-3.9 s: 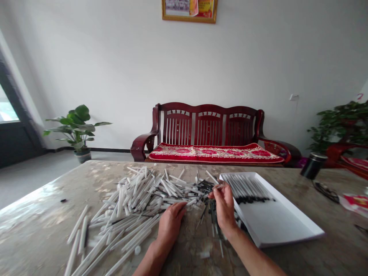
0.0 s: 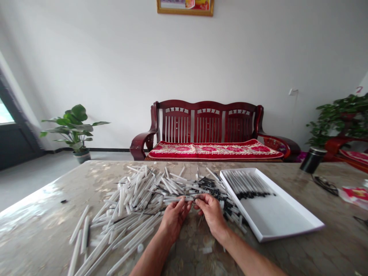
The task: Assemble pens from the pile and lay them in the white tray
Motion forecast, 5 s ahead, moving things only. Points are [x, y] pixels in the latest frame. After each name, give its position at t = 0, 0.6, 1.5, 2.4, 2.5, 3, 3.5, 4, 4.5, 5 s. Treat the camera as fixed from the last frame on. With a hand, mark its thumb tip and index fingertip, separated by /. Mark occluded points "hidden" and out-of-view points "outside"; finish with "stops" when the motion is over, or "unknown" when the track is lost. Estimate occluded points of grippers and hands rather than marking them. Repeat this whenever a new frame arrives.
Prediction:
left hand: [183, 199]/[184, 198] [185, 200]/[185, 198] [188, 197]/[187, 199] [190, 198]/[188, 201] [191, 199]/[189, 201] [191, 198]/[188, 202] [191, 200]/[189, 201] [191, 200]/[188, 200] [185, 194]/[182, 197] [187, 196]/[187, 200]
right hand: [194, 199]/[195, 198] [195, 200]/[195, 199] [196, 200]/[194, 203] [197, 201]/[196, 208] [197, 200]/[198, 211] [197, 200]/[197, 211] [198, 199]/[199, 212] [197, 196]/[197, 212] [212, 192]/[209, 194] [226, 204]/[219, 203]

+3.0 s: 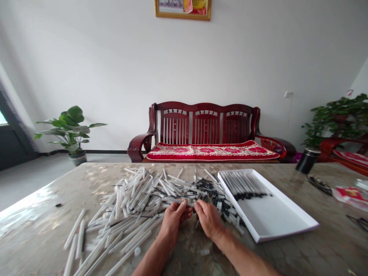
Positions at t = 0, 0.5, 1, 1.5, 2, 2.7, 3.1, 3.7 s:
white pen barrel: [182, 202] [183, 201] [184, 200] [177, 199] [182, 200] [189, 198] [193, 199] [195, 201]
left hand: [188, 200]/[186, 204] [189, 202]/[187, 203] [188, 202]/[186, 202] [182, 196]/[180, 199] [184, 198]/[184, 202] [185, 204]/[188, 201] [186, 206]/[189, 204] [186, 206]/[190, 205]
right hand: [195, 202]/[195, 213] [195, 200]/[196, 213] [195, 198]/[195, 214] [210, 194]/[207, 196] [223, 206]/[216, 204] [217, 201]/[211, 199] [208, 194]/[204, 192] [203, 199]/[199, 199]

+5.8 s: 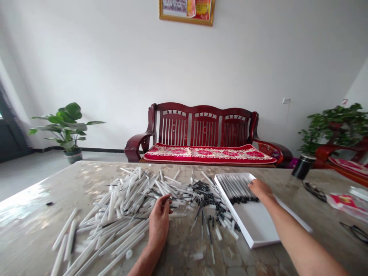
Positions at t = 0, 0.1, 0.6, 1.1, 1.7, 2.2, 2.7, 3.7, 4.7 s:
white pen barrel: hidden hidden hidden hidden hidden [182, 199] [164, 195] [168, 202] [173, 203]
thin pen refill: hidden hidden hidden hidden hidden hidden [195, 215] [189, 199] [186, 203]
left hand: [170, 200]/[169, 197] [168, 200]/[168, 196] [170, 201]/[170, 198] [175, 205]/[178, 203] [171, 204]/[175, 202] [176, 206]/[179, 203] [173, 201]/[172, 199] [172, 198]/[169, 198] [176, 201]/[175, 201]
right hand: [250, 185]/[251, 185] [248, 182]/[248, 183] [197, 204]/[193, 204] [197, 207]/[194, 207] [187, 212]/[184, 212] [196, 199]/[193, 198] [199, 212]/[194, 217] [199, 202]/[194, 200] [191, 205]/[187, 204]

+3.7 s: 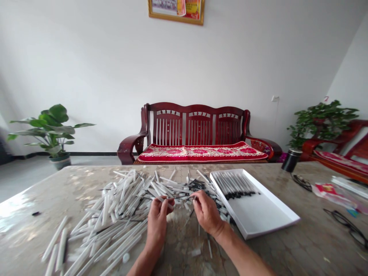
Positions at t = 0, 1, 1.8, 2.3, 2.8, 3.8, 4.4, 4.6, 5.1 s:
black pen tip: hidden hidden hidden [213, 194] [188, 201] [184, 202] hidden hidden hidden
left hand: [169, 198]/[166, 198] [173, 201]/[172, 201] [171, 201]/[168, 200] [172, 201]/[169, 200] [172, 202]/[170, 201] [173, 203]/[172, 201] [176, 201]/[174, 202] [177, 200]/[175, 203] [178, 202]/[177, 204]
right hand: [195, 200]/[190, 198] [187, 203]/[184, 203] [219, 199]/[213, 200] [214, 195]/[213, 196] [183, 204]/[185, 203] [184, 205]/[182, 204] [186, 203]/[184, 205] [186, 201]/[185, 208] [185, 200]/[185, 213]

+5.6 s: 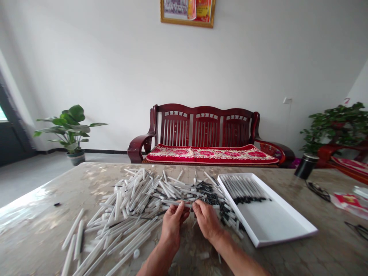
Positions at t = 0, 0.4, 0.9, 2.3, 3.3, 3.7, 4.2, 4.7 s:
white pen barrel: [180, 204] [180, 204] [181, 204] [192, 201] [190, 201] [192, 201] [193, 201] [194, 197]
translucent pen cap: hidden hidden hidden hidden [218, 193] [204, 195] [201, 198] hidden
right hand: [193, 203]/[193, 212] [193, 203]/[193, 213] [193, 204]/[192, 213] [230, 203]/[226, 205] [221, 197]/[216, 196] [202, 194]/[204, 193] [198, 197]/[200, 197] [193, 200]/[192, 198]

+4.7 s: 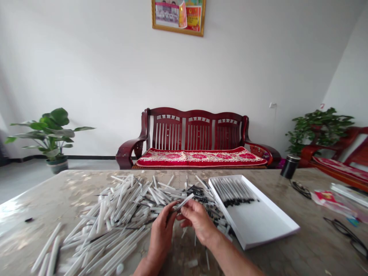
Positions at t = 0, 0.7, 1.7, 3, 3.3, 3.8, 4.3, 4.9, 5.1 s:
white pen barrel: [183, 203] [238, 178] hidden hidden hidden hidden hidden hidden hidden
pile of white pen barrels: [120, 219] [120, 219] [113, 226] [118, 211] [116, 208] stops
left hand: [175, 211]/[177, 204] [172, 212]/[175, 209] [161, 228]/[164, 209] [144, 216]/[149, 206] [164, 208]/[167, 213] [152, 198]/[152, 201] [150, 199]/[148, 202] [146, 200]/[144, 203] [150, 200]/[148, 203]
right hand: [181, 207]/[181, 204] [235, 180]/[235, 183] [177, 217]/[172, 203] [179, 206]/[171, 204] [179, 199]/[174, 196] [172, 212]/[169, 211] [175, 219]/[170, 221] [176, 205]/[172, 206] [176, 201]/[172, 200]

